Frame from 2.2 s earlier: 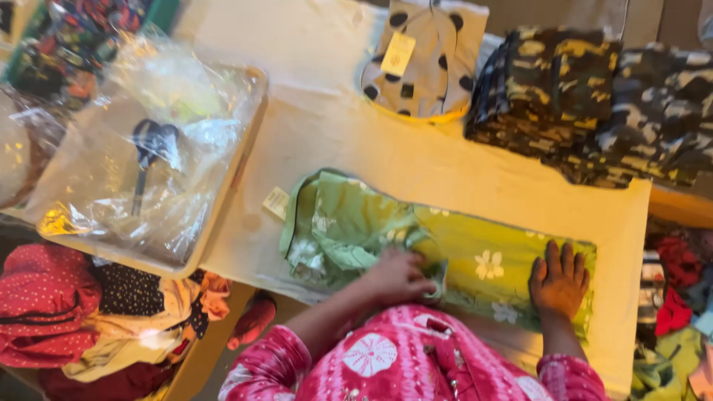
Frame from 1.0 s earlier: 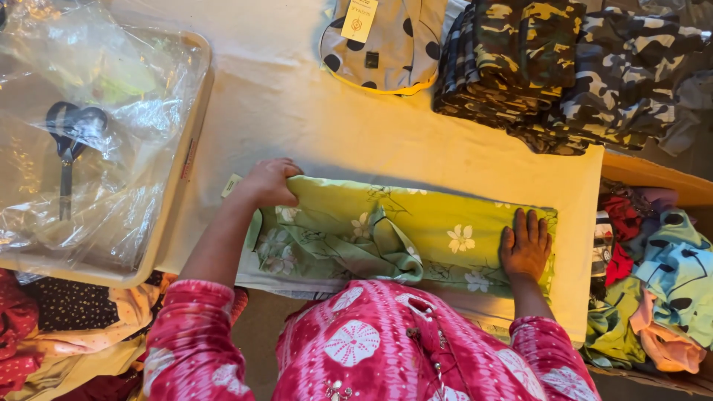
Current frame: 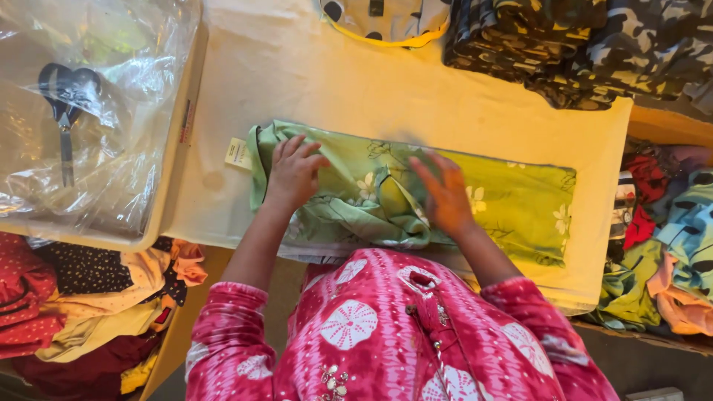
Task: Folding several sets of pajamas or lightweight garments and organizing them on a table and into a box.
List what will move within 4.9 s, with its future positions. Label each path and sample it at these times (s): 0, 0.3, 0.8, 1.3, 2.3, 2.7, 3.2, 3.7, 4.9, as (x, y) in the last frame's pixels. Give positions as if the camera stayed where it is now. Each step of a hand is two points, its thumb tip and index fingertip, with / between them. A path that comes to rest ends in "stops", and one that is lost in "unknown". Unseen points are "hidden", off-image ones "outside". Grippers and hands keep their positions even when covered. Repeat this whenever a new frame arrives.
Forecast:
green floral pajama top: (410, 198) (405, 196) (404, 198) (396, 198) (404, 194) (398, 194) (413, 198) (415, 198) (404, 191)
left hand: (313, 169)/(324, 165) (318, 172)/(322, 168) (319, 166)/(316, 161) (333, 159)/(327, 150) (367, 219)/(363, 213) (389, 215)/(385, 207) (325, 149)/(320, 137) (390, 216)/(389, 215) (374, 205)/(356, 148)
right hand: (433, 190)/(414, 160) (403, 198)/(389, 192) (545, 216)/(554, 208) (558, 218)/(548, 206) (567, 198)/(566, 193) (530, 203)/(553, 202) (555, 205)/(561, 206) (554, 208)/(560, 206) (552, 215)/(558, 215)

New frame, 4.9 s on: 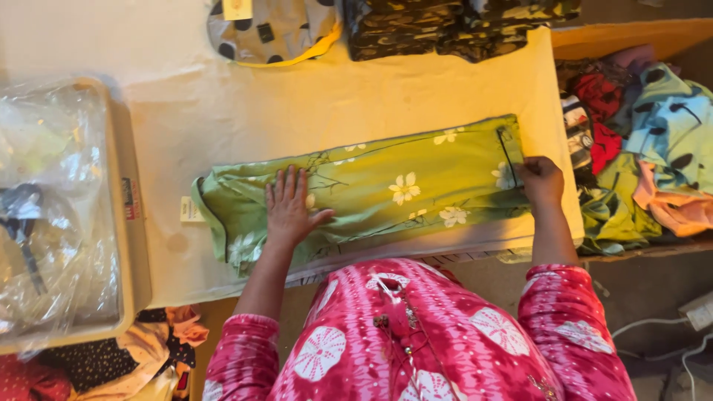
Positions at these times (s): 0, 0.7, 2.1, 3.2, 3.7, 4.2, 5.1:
green floral pajama top: (362, 192) (346, 205) (306, 213) (306, 211) (309, 213) (351, 199) (334, 189)
left hand: (334, 215)/(300, 169) (372, 228)/(355, 191) (324, 192)/(361, 193) (335, 208)/(313, 192) (362, 215)/(337, 184) (395, 218)/(367, 178) (294, 197)/(308, 189)
right hand: (515, 165)/(522, 163) (490, 185)/(514, 181) (363, 202)/(353, 192) (411, 190)/(425, 170) (404, 190)/(408, 186) (447, 161)/(437, 147) (346, 206)/(343, 179)

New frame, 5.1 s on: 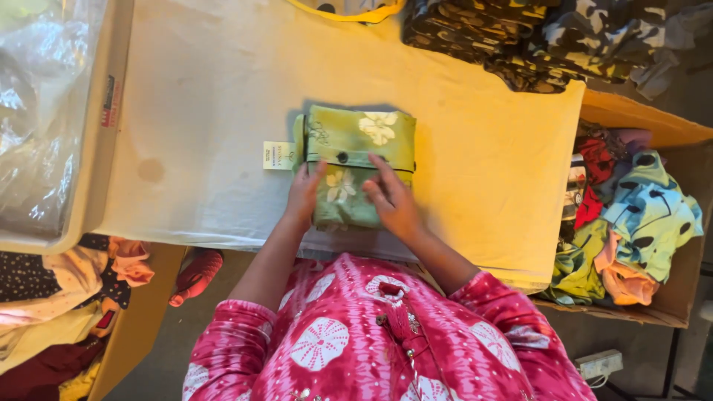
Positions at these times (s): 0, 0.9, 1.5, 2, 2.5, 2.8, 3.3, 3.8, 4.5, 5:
green floral pajama top: (356, 165) (365, 172) (391, 187) (369, 166) (362, 166) (361, 170) (367, 165) stops
left hand: (310, 159)/(324, 155) (393, 218)/(395, 180) (347, 149)/(358, 146) (323, 187)/(316, 172) (309, 191)/(296, 189) (314, 197)/(290, 179) (362, 222)/(361, 188) (349, 195)/(331, 171) (334, 171)/(301, 145) (320, 173)/(302, 158)
right hand: (368, 186)/(371, 158) (404, 194)/(401, 186) (430, 192)/(415, 175) (404, 193)/(404, 175) (417, 205)/(422, 196) (419, 202)/(427, 197) (404, 238)/(391, 230) (403, 178)/(412, 169) (392, 178)/(421, 159) (399, 169)/(400, 166)

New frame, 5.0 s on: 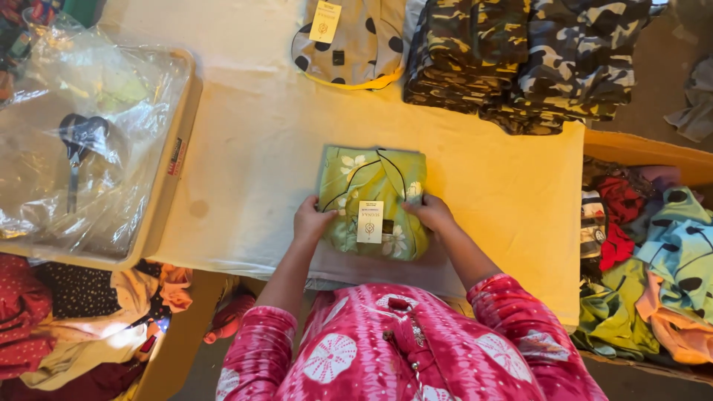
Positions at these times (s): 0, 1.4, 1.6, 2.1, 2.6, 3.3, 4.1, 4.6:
green floral pajama top: (373, 200) (363, 47) outside outside (350, 23) stops
light blue polka-dot pajama top: (680, 254) (680, 254) (680, 254) (680, 254) (680, 254) (680, 254) (680, 254) (687, 218)
left hand: (336, 213)/(321, 201) (315, 63)/(314, 40) (314, 13)/outside (306, 15)/outside (289, 135)/(280, 117) (365, 228)/(367, 210) (399, 273)/(397, 253) (393, 279)/(389, 255)
right hand: (404, 204)/(406, 203) (412, 46)/(411, 32) (396, 4)/outside (388, 3)/outside (370, 78)/(382, 47) (516, 219)/(523, 198) (657, 243)/(696, 243) (678, 227)/(708, 198)

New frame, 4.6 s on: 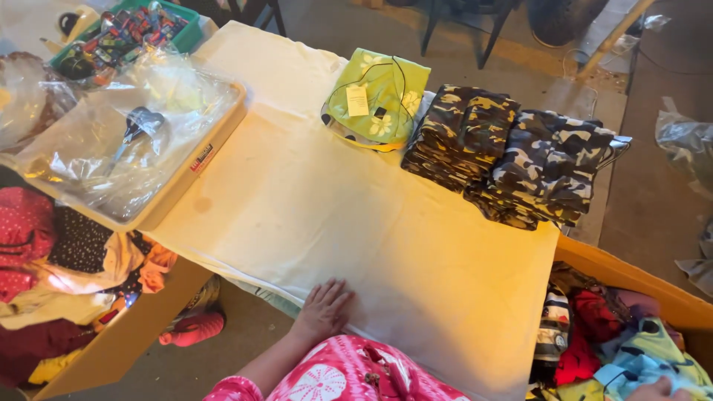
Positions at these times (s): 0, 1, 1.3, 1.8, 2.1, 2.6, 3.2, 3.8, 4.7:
light blue polka-dot pajama top: (646, 365) (431, 255) (426, 260) (360, 247) (357, 250) (411, 175) (368, 239) (354, 259) (364, 277)
left hand: (344, 316)/(349, 291) (264, 226)/(272, 229) (293, 260)/(303, 263) (288, 227)/(295, 226) (265, 202)/(283, 202) (300, 81)/(315, 87) (242, 203)/(242, 205) (226, 302)/(225, 286) (290, 179)/(280, 174)
right hand: (621, 353)/(650, 332) (345, 258)/(365, 226) (368, 252)/(379, 251) (353, 273)/(367, 260) (397, 300)/(409, 286) (597, 222)/(595, 200) (524, 355)/(510, 316) (448, 400)/(437, 381) (461, 285)/(473, 289)

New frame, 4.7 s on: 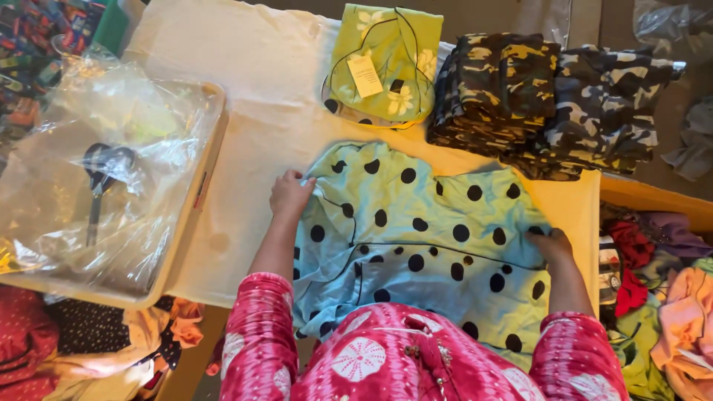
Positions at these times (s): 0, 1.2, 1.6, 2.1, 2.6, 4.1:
light blue polka-dot pajama top: (412, 245) (396, 240) (397, 238) (457, 115) (439, 188) (407, 222)
left hand: (313, 181)/(297, 177) (297, 182)/(298, 175) (279, 180)/(271, 163) (260, 23)/outside (283, 192)/(296, 200) (364, 287)/(363, 256)
right hand: (526, 233)/(537, 232) (548, 238)/(546, 227) (574, 251)/(577, 241) (709, 189)/outside (607, 261)/(606, 252) (506, 281)/(524, 259)

